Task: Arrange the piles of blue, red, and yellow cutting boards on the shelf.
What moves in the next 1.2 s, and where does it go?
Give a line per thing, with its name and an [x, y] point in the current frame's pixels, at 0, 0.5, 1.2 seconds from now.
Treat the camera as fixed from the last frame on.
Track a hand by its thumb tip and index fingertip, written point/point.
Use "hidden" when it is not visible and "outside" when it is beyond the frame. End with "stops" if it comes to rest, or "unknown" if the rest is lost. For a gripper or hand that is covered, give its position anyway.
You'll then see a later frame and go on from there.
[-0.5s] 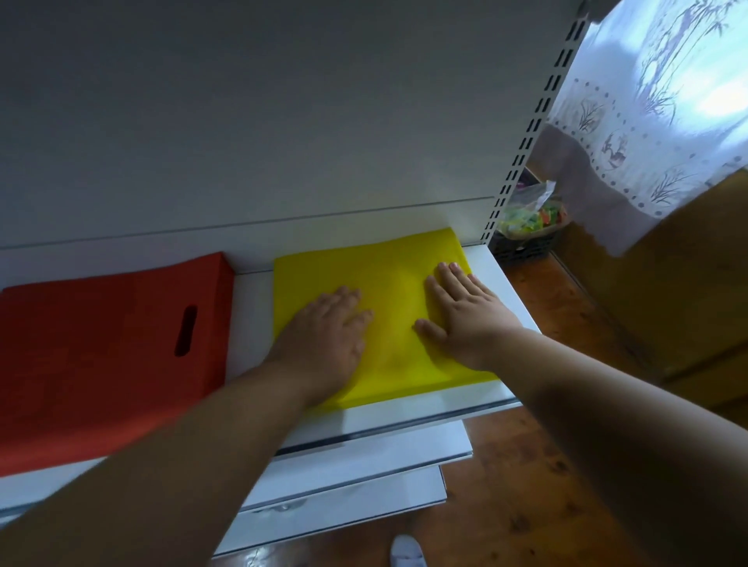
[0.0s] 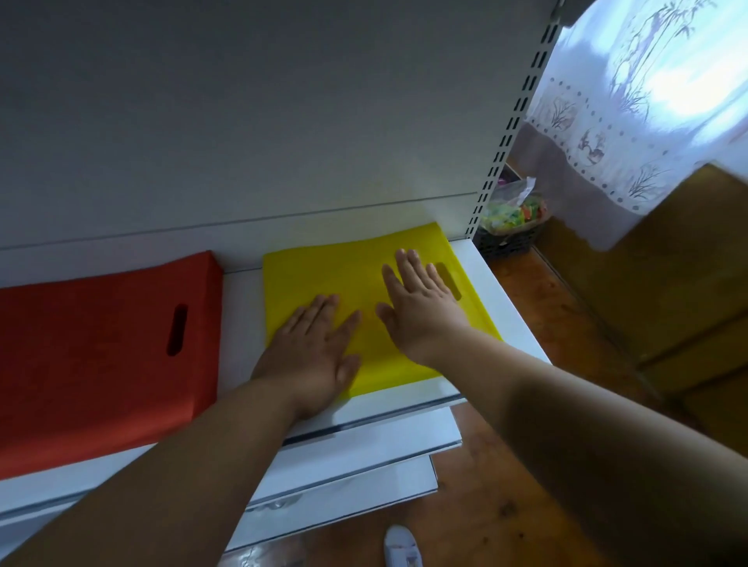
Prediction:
right hand: [379, 302]/[391, 260] [417, 325]/[430, 274] [413, 318]/[437, 270]

